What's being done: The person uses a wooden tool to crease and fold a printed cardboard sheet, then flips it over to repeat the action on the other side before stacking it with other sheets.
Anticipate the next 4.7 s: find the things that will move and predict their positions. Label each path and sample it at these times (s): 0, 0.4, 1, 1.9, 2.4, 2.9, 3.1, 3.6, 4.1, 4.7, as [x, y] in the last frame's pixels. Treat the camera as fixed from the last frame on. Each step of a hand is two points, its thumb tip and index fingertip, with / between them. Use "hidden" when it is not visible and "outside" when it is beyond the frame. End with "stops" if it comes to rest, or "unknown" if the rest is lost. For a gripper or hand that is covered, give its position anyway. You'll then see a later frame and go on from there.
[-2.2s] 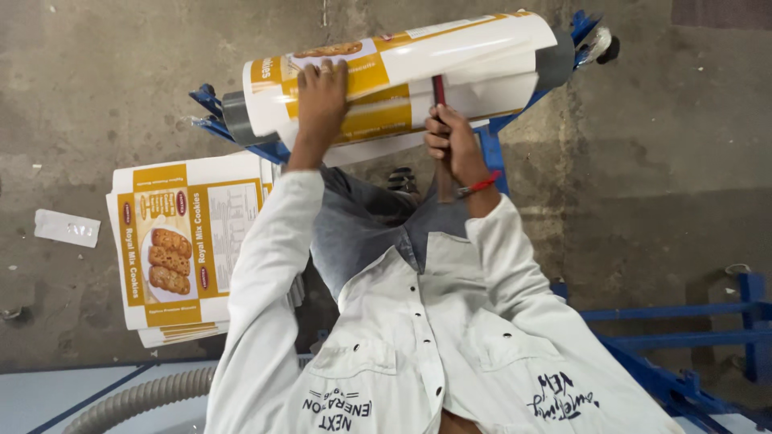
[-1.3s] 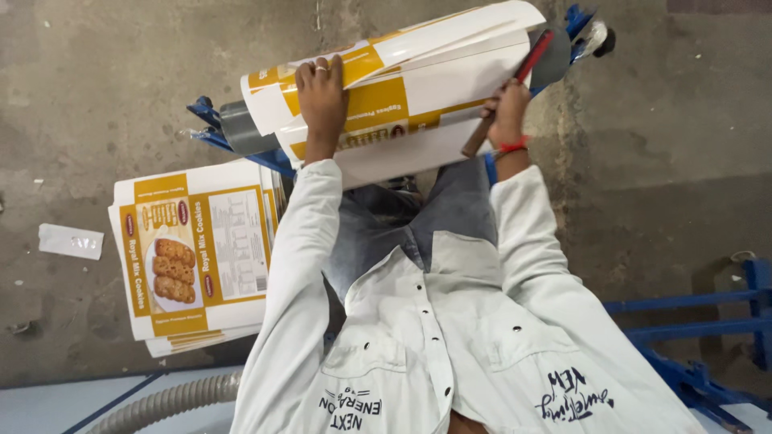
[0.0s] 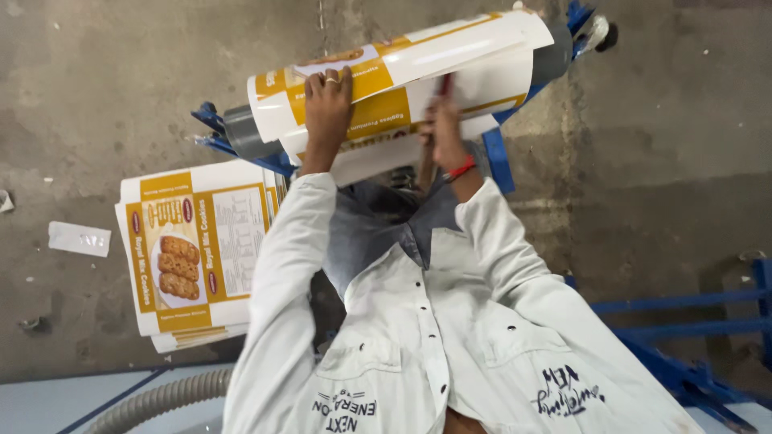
red blade tool with wooden handle: [434, 133] [502, 104] [502, 102] [415, 141] [309, 178] [314, 143] [416, 121] [409, 249] [427, 270] [427, 270]
bunch of printed cookie box sheets: [401, 53] [386, 56] [385, 52] [402, 57] [385, 46] [392, 53] [389, 55] [389, 66] [394, 90] [389, 107]
roll of printed sheets on gray roller: [398, 99] [388, 105] [383, 101] [397, 103] [365, 95] [366, 108] [363, 108] [378, 109] [374, 111] [364, 115]
left hand: [348, 98]/[342, 70] [342, 91]/[333, 64] [340, 84]/[335, 57] [340, 99]/[345, 74] [332, 75]/[335, 69] [341, 75]/[345, 71] [346, 84]/[345, 78] [345, 75]/[348, 72] [354, 140]/[352, 118] [338, 188]/[338, 150]
right hand: [448, 96]/[443, 104] [500, 84]/[491, 91] [502, 81]/[495, 89] [424, 108]/[422, 115] [349, 175]/[336, 158] [388, 135]/[360, 105] [460, 110]/[449, 77] [456, 251]/[444, 231] [566, 62]/[519, 66] [506, 132]/[510, 114]

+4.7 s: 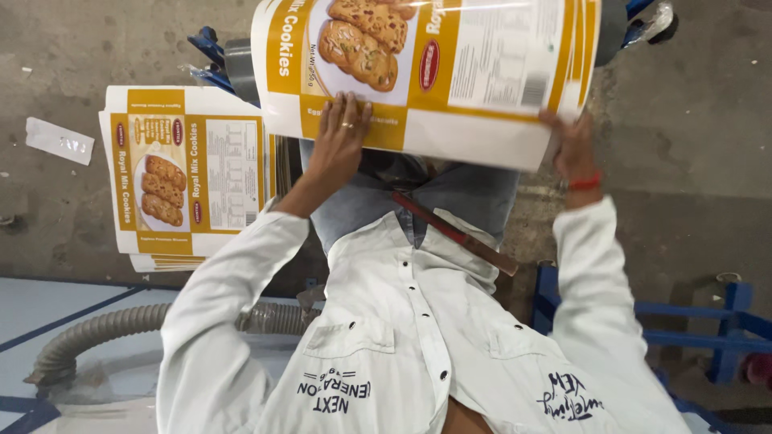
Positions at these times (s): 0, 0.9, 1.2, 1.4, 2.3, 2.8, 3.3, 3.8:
bunch of printed cookie box sheets: [428, 66] [467, 92] [430, 71] [422, 72] [407, 104] [408, 112] [423, 116] [334, 68]
left hand: [358, 144]/[366, 104] [217, 159]/[280, 114] [369, 146]/[379, 135] [369, 154]/[367, 139] [295, 168]/[285, 142] [285, 160]/[293, 149] [288, 124]/[272, 102] [325, 99]/[334, 69]
right hand: [545, 117]/[551, 98] [554, 181]/[557, 156] [465, 181]/[467, 162] [504, 145]/[494, 131] [478, 207]/[464, 204] [557, 44]/[576, 25] [560, 95]/[558, 74] [564, 104]/[558, 15]

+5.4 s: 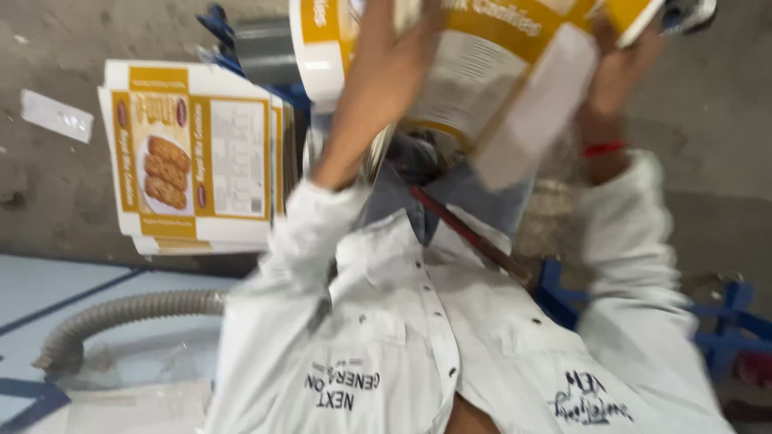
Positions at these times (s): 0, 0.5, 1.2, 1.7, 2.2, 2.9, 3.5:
bunch of printed cookie box sheets: [495, 54] [558, 124] [494, 85] [444, 87] [399, 69] outside [140, 162]
right hand: [612, 28]/[644, 6] [580, 180]/[594, 164] [688, 99]/[724, 77] [578, 117]/[608, 96] [546, 125]/[581, 105] [115, 173]/[111, 154] [395, 189]/[407, 192]

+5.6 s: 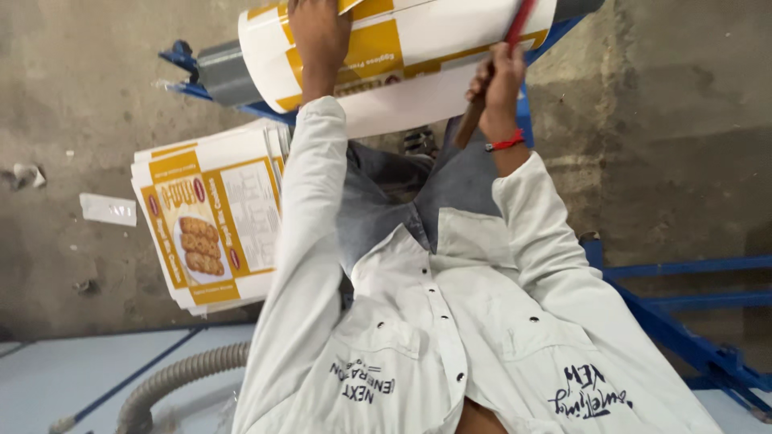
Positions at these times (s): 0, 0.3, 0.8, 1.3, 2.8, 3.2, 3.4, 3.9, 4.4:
red blade tool with wooden handle: [495, 70] [457, 77] [505, 52] [509, 57] [307, 110] [423, 68] [541, 32] [534, 39] [554, 37]
right hand: [503, 46]/[495, 56] [469, 38]/[465, 56] [500, 29]/[490, 42] [500, 34]/[494, 47] [333, 134]/[323, 106] [431, 78]/[420, 57] [536, 39]/[532, 41] [547, 35]/[543, 44] [572, 39]/[561, 48]

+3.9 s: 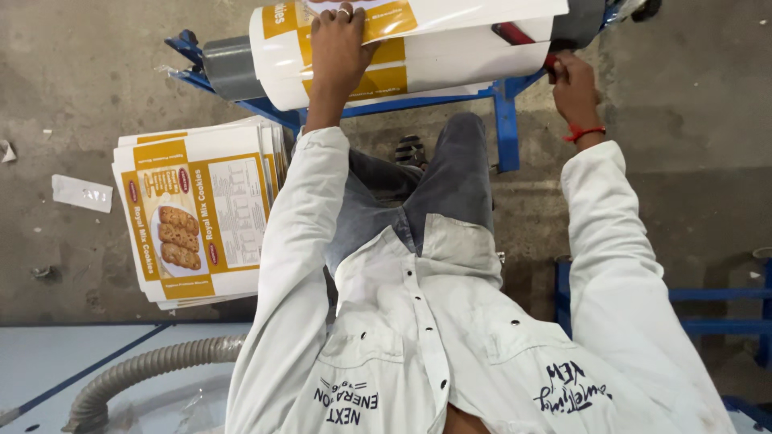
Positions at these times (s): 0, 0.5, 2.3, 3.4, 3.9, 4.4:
red blade tool with wooden handle: [545, 57] [566, 58] [534, 64] [513, 62] [479, 75] [403, 99]
right hand: [559, 54]/[554, 63] [586, 63]/[574, 69] [532, 52]/[533, 54] [515, 44]/[521, 47] [471, 52]/[473, 59] [400, 71]/[401, 81]

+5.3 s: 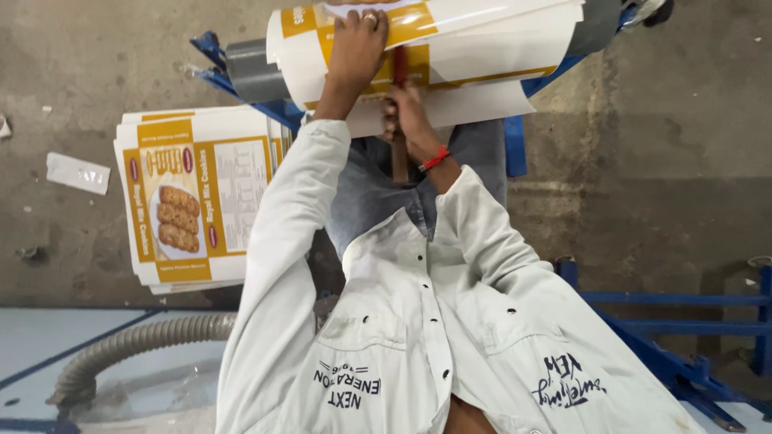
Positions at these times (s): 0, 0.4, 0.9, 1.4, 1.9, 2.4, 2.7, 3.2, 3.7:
red blade tool with wooden handle: [399, 115] [473, 104] [419, 110] [417, 110] [473, 106] [403, 117] [461, 104] [524, 75] [463, 101]
left hand: [381, 47]/[379, 11] [371, 36]/[375, 8] [376, 45]/[380, 8] [375, 45]/[379, 13] [375, 44]/[382, 14] [373, 45]/[381, 28] [372, 38]/[380, 22] [372, 42]/[381, 17] [378, 33]/[383, 25]
right hand: [406, 78]/[409, 84] [475, 78]/[472, 86] [434, 81]/[433, 87] [421, 90]/[418, 90] [478, 85]/[477, 95] [413, 82]/[416, 88] [460, 77]/[460, 92] [522, 64]/[511, 71] [476, 79]/[471, 89]

